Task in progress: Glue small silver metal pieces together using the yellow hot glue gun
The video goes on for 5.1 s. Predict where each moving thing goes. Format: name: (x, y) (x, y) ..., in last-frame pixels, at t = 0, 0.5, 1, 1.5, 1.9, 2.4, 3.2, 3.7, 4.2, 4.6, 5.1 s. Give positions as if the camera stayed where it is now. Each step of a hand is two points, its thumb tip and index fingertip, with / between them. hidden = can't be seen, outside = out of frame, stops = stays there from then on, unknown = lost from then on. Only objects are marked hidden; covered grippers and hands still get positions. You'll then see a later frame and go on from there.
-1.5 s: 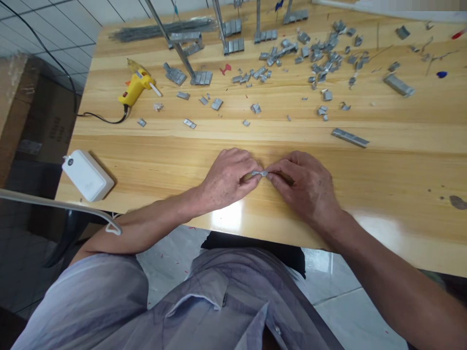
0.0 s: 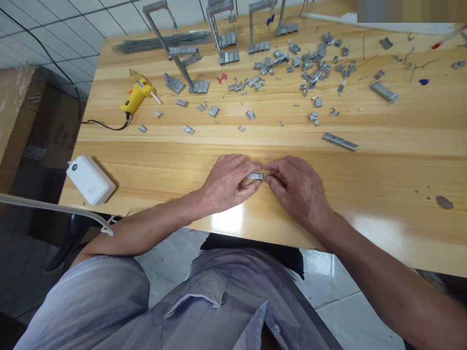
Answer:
small flat silver metal piece: (255, 176) (258, 177) (259, 177) (262, 176) (265, 178) (260, 175) (255, 170) (254, 155) (263, 152) stops
tiny silver metal piece: (260, 176) (263, 177) (263, 176) (264, 176) (264, 175) (265, 175) (263, 161) (261, 149) (267, 151) stops
left hand: (256, 179)/(259, 173) (258, 178)/(259, 177) (255, 176)/(256, 179) (255, 175)/(256, 180) (260, 177)/(260, 177) (258, 182)/(261, 169) (257, 170)/(255, 173) (258, 143)/(254, 155) (259, 146)/(261, 141) (269, 175)/(280, 161) (254, 150)/(267, 149)
right hand: (270, 175)/(264, 172) (275, 171)/(270, 168) (265, 175)/(264, 175) (264, 175)/(262, 176) (267, 176)/(265, 176) (279, 167)/(283, 179) (274, 165)/(275, 175) (279, 165)/(280, 174) (285, 163)/(283, 170) (276, 167)/(275, 171) (294, 141)/(285, 147)

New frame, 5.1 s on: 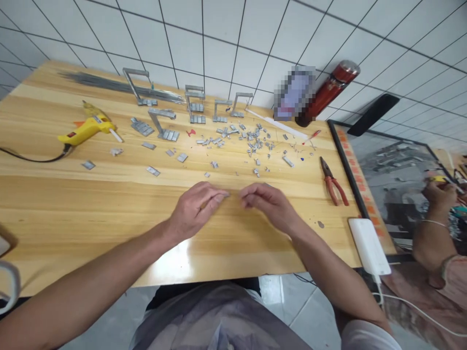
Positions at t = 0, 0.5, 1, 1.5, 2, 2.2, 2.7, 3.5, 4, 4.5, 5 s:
long silver metal strip: (288, 160) (291, 160) (301, 157) (291, 160) (288, 166) stops
left hand: (221, 198)/(229, 196) (221, 191)/(225, 196) (219, 191)/(223, 196) (217, 190)/(221, 192) (211, 181)/(192, 201) (215, 186)/(218, 191) (216, 191)/(211, 203) (225, 199)/(223, 192) (221, 197)/(221, 196) (193, 168)/(192, 167) (142, 145)/(142, 149)
right hand: (247, 195)/(242, 196) (294, 164)/(296, 162) (301, 162)/(298, 162) (294, 165)/(294, 166) (296, 164)/(299, 172) (290, 164)/(292, 173) (293, 171)/(288, 171) (289, 163)/(292, 173) (289, 165)/(290, 171) stops

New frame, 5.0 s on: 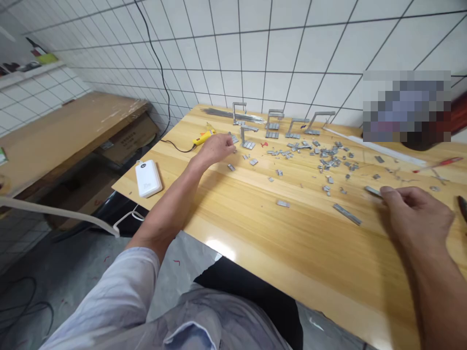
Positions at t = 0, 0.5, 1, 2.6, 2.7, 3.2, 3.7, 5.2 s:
short silver metal piece: (233, 150) (233, 150) (233, 150) (236, 151) (240, 151) (255, 160) (259, 165) (288, 183)
left hand: (231, 149)/(230, 151) (225, 160)/(229, 160) (219, 140)/(221, 144) (235, 153)/(237, 153) (242, 152)/(243, 151) (256, 162)/(256, 158) (262, 166)/(263, 161) (290, 177)/(283, 180)
right hand: (382, 191)/(383, 198) (379, 193)/(383, 199) (379, 192)/(382, 200) (381, 192)/(385, 199) (382, 192)/(385, 199) (381, 193)/(385, 199) (380, 197)/(385, 199) (284, 186)/(291, 184)

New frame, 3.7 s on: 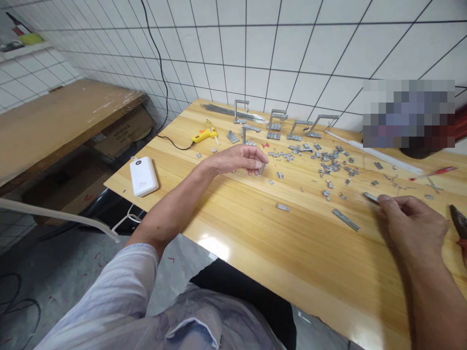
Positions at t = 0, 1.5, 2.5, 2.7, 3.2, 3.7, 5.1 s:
yellow hot glue gun: (204, 135) (204, 135) (203, 131) (195, 116) (240, 187) (250, 201) (249, 206)
short silver metal piece: (262, 168) (291, 189) (278, 199) (272, 200) (272, 200) (273, 201) (272, 197)
left hand: (264, 170)/(266, 164) (293, 183)/(285, 184) (205, 136)/(200, 127) (201, 128)/(195, 119) (238, 195)/(235, 193) (245, 207)/(246, 204) (241, 207)/(244, 205)
right hand: (378, 204)/(383, 207) (286, 191)/(294, 189) (281, 200)/(281, 198) (274, 202)/(274, 201) (275, 202)/(274, 200) (276, 203)/(273, 200) (276, 203)/(272, 195)

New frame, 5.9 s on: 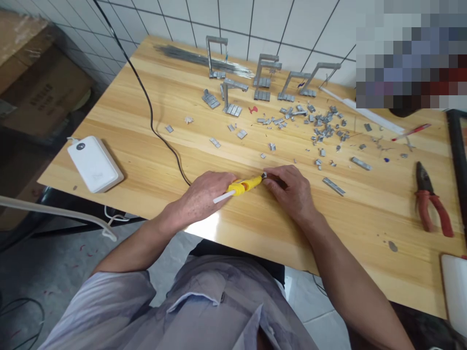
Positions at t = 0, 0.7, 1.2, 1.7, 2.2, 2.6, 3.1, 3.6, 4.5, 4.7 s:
yellow hot glue gun: (242, 186) (242, 182) (242, 169) (242, 168) (242, 168) (243, 169) (243, 169) (245, 171) (250, 188) (250, 185)
left hand: (235, 189)/(234, 187) (237, 188)/(236, 185) (238, 181)/(242, 176) (238, 180)/(241, 176) (237, 179)/(239, 178) (238, 180)/(238, 179) (237, 180)/(238, 178) (237, 181)/(235, 180) (234, 194)/(238, 197) (233, 192)/(236, 194)

